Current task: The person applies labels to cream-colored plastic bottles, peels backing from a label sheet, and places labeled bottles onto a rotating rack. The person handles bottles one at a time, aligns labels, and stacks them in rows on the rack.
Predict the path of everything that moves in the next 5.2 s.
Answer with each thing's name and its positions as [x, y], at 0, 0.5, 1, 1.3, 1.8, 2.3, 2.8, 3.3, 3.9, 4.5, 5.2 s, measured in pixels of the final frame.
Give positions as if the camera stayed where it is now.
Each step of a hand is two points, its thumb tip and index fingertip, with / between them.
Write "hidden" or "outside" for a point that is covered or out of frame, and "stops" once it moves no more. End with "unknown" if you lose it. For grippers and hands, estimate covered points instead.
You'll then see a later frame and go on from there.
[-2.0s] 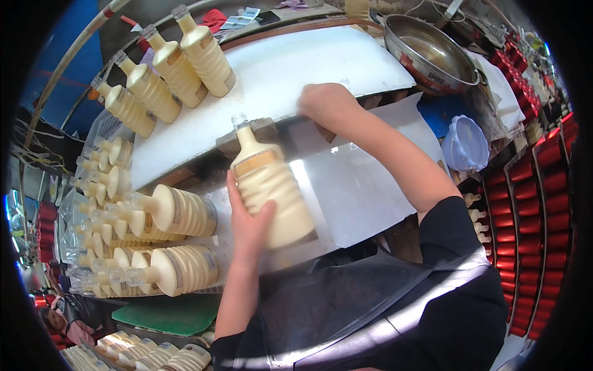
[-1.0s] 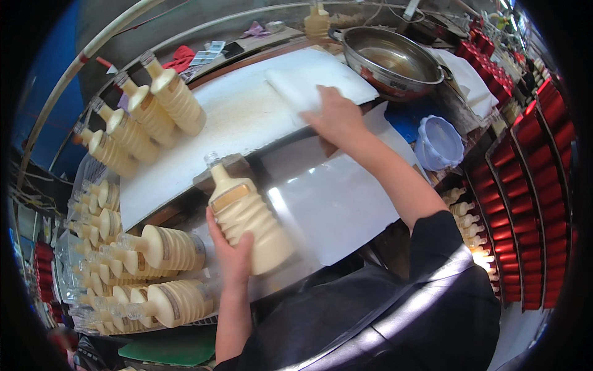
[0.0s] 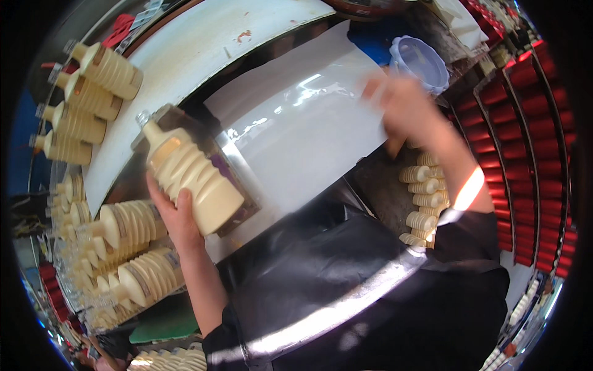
large glossy white backing sheet: [295, 125] [303, 111] [353, 82] [340, 76] [421, 14] [436, 2] stops
small brown scraper: [394, 144] [399, 150] [404, 154] [386, 171] hidden hidden hidden [265, 118] [267, 120] [282, 115] hidden
left hand: [184, 190]/[152, 171] [189, 188]/[166, 175] [185, 198]/[171, 182] [182, 199]/[170, 183] [178, 201]/[169, 185] [174, 206]/[166, 189] [182, 206]/[169, 190] [192, 194]/[171, 188] [196, 224]/[179, 212] [189, 287]/[182, 282] [110, 283]/[99, 280]
right hand: [371, 104]/[365, 90] [320, 173]/[322, 171] [400, 125]/[417, 116] [377, 146]/[371, 119] [505, 41]/[496, 26] unknown

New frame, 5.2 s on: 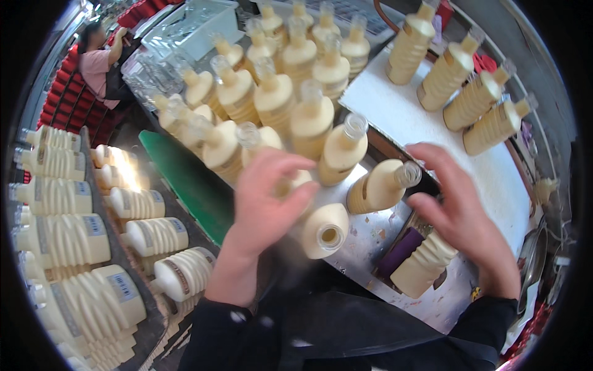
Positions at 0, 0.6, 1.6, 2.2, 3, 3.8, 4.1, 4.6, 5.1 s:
cream ribbed bottle: [378, 187] [367, 193] [379, 206] [379, 206] [385, 199] [394, 202] stops
left hand: [309, 185]/[308, 165] [295, 233]/[284, 210] [349, 241]/[352, 209] [333, 243]/[331, 219] [302, 168]/[305, 158] [256, 129]/[246, 110] [352, 2]/[343, 19] [360, 23]/[362, 16] [374, 41]/[371, 32]
right hand: [417, 196]/[413, 154] [374, 171]/[376, 166] [361, 124]/[365, 90] [340, 137]/[343, 113] [401, 170]/[399, 161] [467, 205]/[475, 189] [466, 212]/[467, 216] [477, 219]/[483, 206] [477, 225]/[481, 213]

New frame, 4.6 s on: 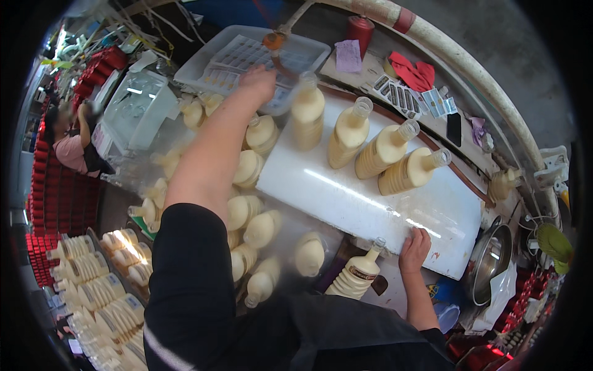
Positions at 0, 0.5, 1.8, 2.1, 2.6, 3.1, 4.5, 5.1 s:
blue barcode label sheet: [239, 67] [249, 69] [245, 68] [236, 67] [226, 66] [206, 53] [514, 244] [432, 249]
gold label sheet: hidden hidden hidden hidden [247, 45] [226, 55] [512, 291] [488, 258]
left hand: [269, 88]/[271, 74] [293, 88]/[292, 74] [281, 75]/[277, 73] [268, 69]/[263, 66] [219, 45]/[214, 42] [166, 31]/[162, 29] [542, 255]/[548, 253] [391, 239]/[399, 242]
right hand: [409, 238]/[415, 227] [410, 244]/[414, 233] [410, 246]/[414, 234] [410, 246]/[413, 234] [410, 244]/[414, 232] [410, 242]/[414, 230] [481, 266]/[480, 255] [439, 267]/[445, 260]

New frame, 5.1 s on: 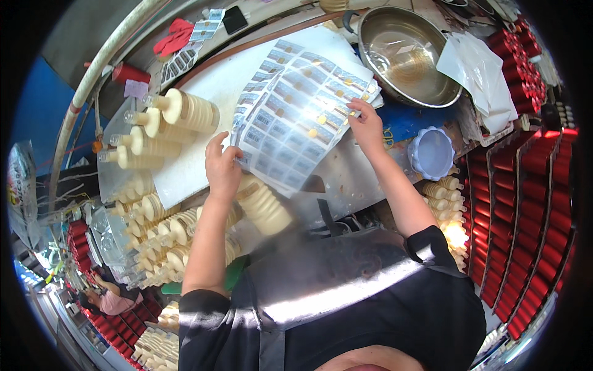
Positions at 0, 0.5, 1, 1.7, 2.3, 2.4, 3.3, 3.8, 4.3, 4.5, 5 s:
blue barcode label sheet: [298, 116] [306, 115] [319, 147] [351, 169] [350, 166] [350, 164] [349, 164] [360, 162] [348, 169] [350, 173] [345, 140]
gold label sheet: [271, 74] [253, 86] [278, 107] [343, 133] [327, 142] stops
left hand: [232, 156]/[236, 152] [237, 156]/[255, 152] [259, 175]/[256, 156] [296, 175]/[297, 171] [287, 162]/[292, 163] [288, 161]/[291, 166] [304, 181]/[283, 161] [313, 200]/[319, 181] [310, 186]/[317, 179] [309, 194]/[315, 189] [278, 241]/[285, 203]
right hand: [351, 116]/[348, 105] [364, 102]/[365, 98] [379, 139]/[376, 131] [389, 188]/[387, 189] [317, 174]/[305, 162] [314, 174]/[301, 164] [334, 197]/[327, 190] [340, 185]/[332, 178] [376, 194]/[364, 198] [374, 195]/[369, 186] [381, 161]/[376, 152]

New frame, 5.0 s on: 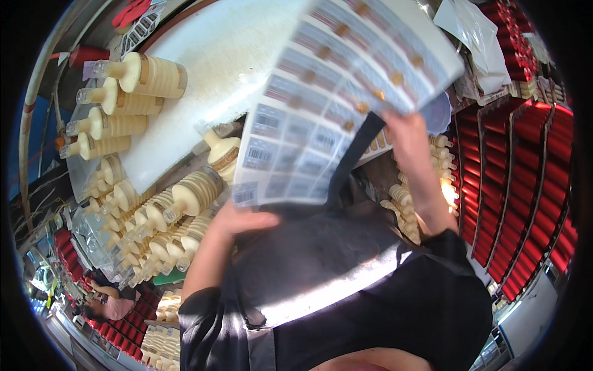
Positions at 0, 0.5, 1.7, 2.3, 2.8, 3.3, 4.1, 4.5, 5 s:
blue barcode label sheet: [334, 93] [269, 54] [256, 64] [266, 65] stops
gold label sheet: [377, 143] [377, 143] [377, 143] [329, 127] [339, 129] [342, 123] [341, 119] [340, 116] [334, 121]
left hand: [272, 215]/[273, 167] [264, 85]/[302, 75] [319, 76]/[329, 76] [272, 121]/[261, 114] [292, 124]/[294, 119] [304, 121]/[310, 117] [290, 117]/[296, 113] [302, 116]/[303, 109] [307, 167]/[301, 151]
right hand: [383, 113]/[375, 104] outside [235, 27]/[223, 26] [358, 147]/[352, 141] [305, 203]/[301, 199] [311, 202]/[304, 187] [303, 154]/[305, 143] [300, 152]/[305, 140] [307, 187]/[303, 172]

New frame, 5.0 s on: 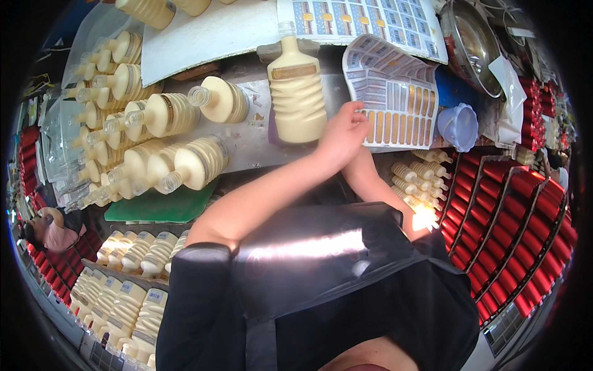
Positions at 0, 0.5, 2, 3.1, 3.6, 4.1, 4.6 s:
cream ribbed bottle: [222, 99] [222, 99] [231, 97] [233, 271] [224, 265] [236, 322] outside
cream ribbed bottle: [199, 162] [199, 162] [183, 189] [270, 325] [278, 334] [292, 348] outside
cream ribbed bottle: [170, 114] [170, 114] [176, 123] hidden hidden hidden outside
cream ribbed bottle: [159, 167] [159, 167] [206, 248] hidden [297, 340] [305, 356] outside
left hand: [364, 123]/[358, 108] [289, 156]/[292, 149] [185, 199]/[173, 198] [268, 334]/[264, 336] [286, 348]/[285, 351] [296, 358]/[294, 360] outside
right hand: [339, 150]/[339, 134] [346, 141]/[338, 122] [169, 95]/[159, 85] [231, 284]/[222, 286] [220, 275]/[213, 277] [230, 331]/[225, 332] outside

